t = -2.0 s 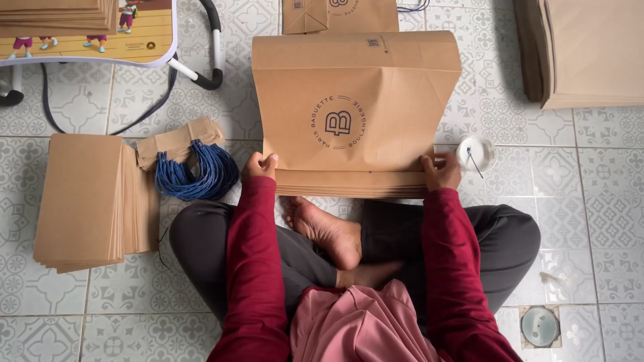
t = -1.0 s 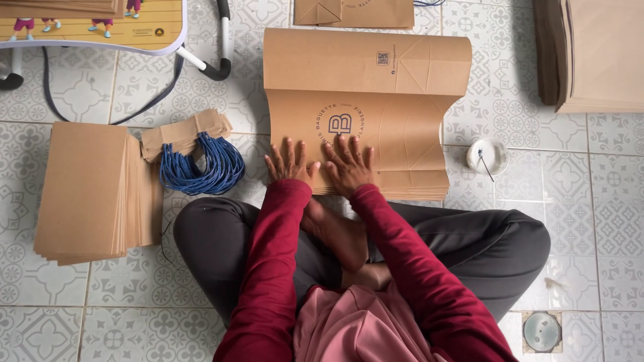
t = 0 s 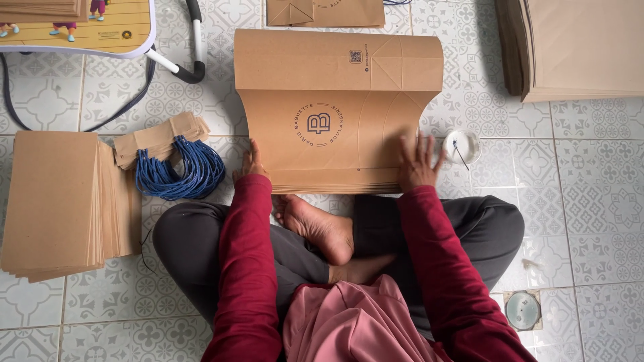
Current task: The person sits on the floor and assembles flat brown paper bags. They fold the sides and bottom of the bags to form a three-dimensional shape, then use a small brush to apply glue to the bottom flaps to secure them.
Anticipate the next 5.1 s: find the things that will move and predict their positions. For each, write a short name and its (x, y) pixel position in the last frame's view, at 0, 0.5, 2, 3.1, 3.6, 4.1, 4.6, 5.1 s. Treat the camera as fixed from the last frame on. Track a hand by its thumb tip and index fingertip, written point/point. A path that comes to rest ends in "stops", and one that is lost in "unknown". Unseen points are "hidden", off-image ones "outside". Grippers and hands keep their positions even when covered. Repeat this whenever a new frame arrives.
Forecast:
brown paper bag with logo: (336, 103) (336, 100) (335, 141) (337, 139) (337, 142) (331, 140) stops
left hand: (260, 167)/(252, 140) (268, 157)/(259, 138) (343, 187)/(332, 161) (326, 182)/(323, 165) (335, 189)/(329, 173) (339, 186)/(330, 159) stops
right hand: (401, 159)/(402, 136) (336, 164)/(331, 158) (304, 104)/(310, 78) (252, 90)/(254, 68) (271, 95)/(278, 68) (330, 93)/(344, 70) (375, 83)/(392, 68) (348, 81)/(363, 64)

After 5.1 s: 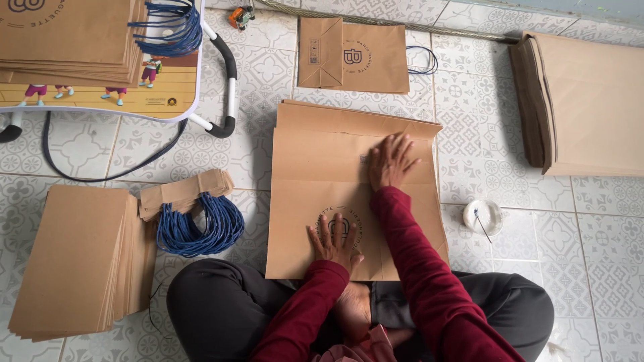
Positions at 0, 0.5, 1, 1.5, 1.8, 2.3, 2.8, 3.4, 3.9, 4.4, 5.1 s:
brown paper bag with logo: (354, 204) (358, 206) (357, 207) (353, 205) (355, 203) (356, 203) (385, 227) (376, 206) (362, 215) (354, 216) (371, 220)
left hand: (362, 254)/(354, 225) (349, 257)/(344, 235) (361, 254)/(353, 227) (363, 256)/(355, 226) (362, 254)/(355, 226) (364, 255)/(355, 225) (347, 240)/(344, 221) (317, 235)/(318, 227) (295, 243)/(311, 225) (294, 249)/(302, 225) (314, 236)/(310, 219)
right hand: (375, 149)/(391, 133) (296, 152)/(300, 133) (340, 154)/(340, 136) (423, 154)/(434, 142) (393, 145)/(398, 131) (354, 140)/(361, 129) (443, 214)/(434, 212) (495, 212)/(505, 215) (431, 242)/(417, 235) (422, 250)/(416, 232) (439, 239)/(439, 231)

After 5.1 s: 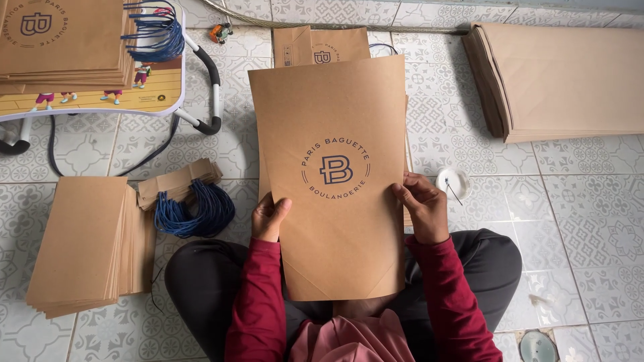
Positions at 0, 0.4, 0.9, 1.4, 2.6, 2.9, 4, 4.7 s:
left hand: (289, 200)/(286, 188) (291, 197)/(271, 186) (287, 200)/(287, 191) (286, 200)/(287, 189) (301, 182)/(296, 178) (303, 188)/(294, 175) (307, 200)/(302, 173) (321, 191)/(307, 165)
right hand: (395, 186)/(395, 180) (394, 185)/(413, 160) (397, 184)/(400, 184) (397, 184)/(405, 185) (378, 173)/(384, 171) (374, 173)/(390, 142) (306, 142)/(310, 120) (305, 112)/(307, 108)

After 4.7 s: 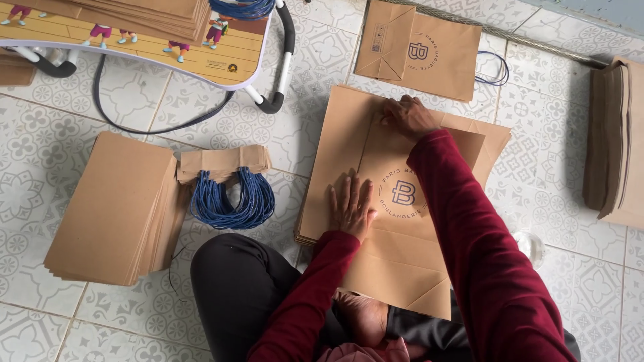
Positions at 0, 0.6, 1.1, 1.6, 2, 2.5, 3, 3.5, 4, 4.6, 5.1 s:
brown paper bag with logo: (404, 206) (407, 210) (407, 208) (404, 209) (403, 207) (402, 193) (401, 189) (407, 190) (411, 181) stops
left hand: (376, 214)/(371, 183) (378, 211)/(371, 179) (377, 211)/(366, 181) (378, 211)/(369, 176) (378, 211)/(368, 180) (368, 193)/(368, 164) (350, 196)/(358, 175) (343, 204)/(357, 178) (352, 217)/(363, 183) stops
right hand: (386, 119)/(390, 114) (379, 122)/(387, 117) (371, 176)/(365, 156) (372, 152)/(370, 128) (362, 153)/(360, 131) (367, 224)/(371, 198) (358, 227)/(361, 202) (353, 277)/(366, 239) (380, 263)/(375, 231) (379, 254)/(365, 233) (372, 251)/(360, 235)

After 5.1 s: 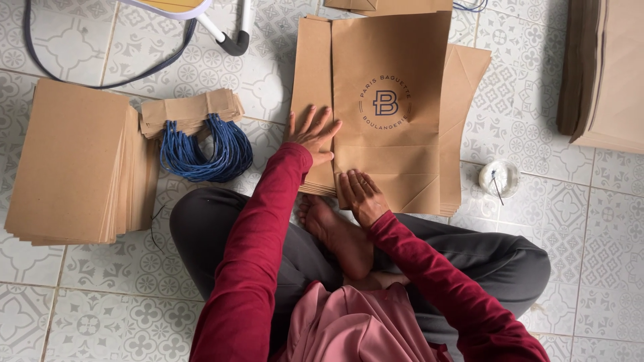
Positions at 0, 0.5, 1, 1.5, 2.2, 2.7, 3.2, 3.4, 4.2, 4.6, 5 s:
brown paper bag with logo: (387, 115) (388, 115) (387, 115) (383, 120) (384, 121) (381, 121) (376, 131) (387, 129) (378, 132) (375, 139) (372, 140)
left hand: (330, 155)/(340, 123) (344, 162)/(340, 121) (344, 161)/(340, 120) (343, 169)/(342, 131) (335, 168)/(328, 130) (330, 130)/(319, 109) (332, 127)/(323, 113) (347, 120)/(331, 107) (335, 113)/(331, 114) (333, 125)/(336, 96) (368, 136)/(365, 109)
right hand: (353, 190)/(340, 175) (354, 203)/(347, 180) (335, 200)/(336, 182) (355, 151)/(350, 133) (346, 147)/(356, 121) (339, 151)/(340, 127) (421, 111)/(426, 115) (423, 105)/(424, 105) (422, 117)/(437, 111) (414, 127)/(438, 121) (412, 129)/(434, 121)

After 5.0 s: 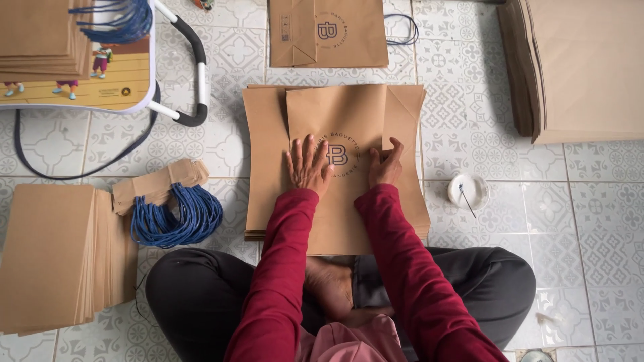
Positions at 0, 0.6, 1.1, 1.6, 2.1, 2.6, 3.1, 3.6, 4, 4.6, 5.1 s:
brown paper bag with logo: (338, 168) (339, 170) (339, 168) (334, 170) (337, 203) (338, 205) (341, 204) (340, 204) (338, 201) (338, 191) (335, 151)
left hand: (332, 165)/(325, 142) (340, 165)/(330, 144) (364, 161)/(364, 136) (314, 136)/(297, 116) (347, 192)/(333, 169) (345, 190)/(337, 164) (333, 176)/(327, 155) (313, 142)/(298, 122) (303, 195)/(289, 173) (316, 195)/(303, 174) (321, 219)/(316, 197)
right hand: (374, 150)/(391, 140) (373, 152)/(390, 139) (369, 151)/(370, 149) (370, 155)/(365, 148) (370, 191)/(368, 177) (348, 158)/(350, 134) (337, 180)/(334, 158) (335, 178)/(342, 153) (333, 171)/(344, 147) (351, 236)/(343, 211) (351, 192)/(347, 169)

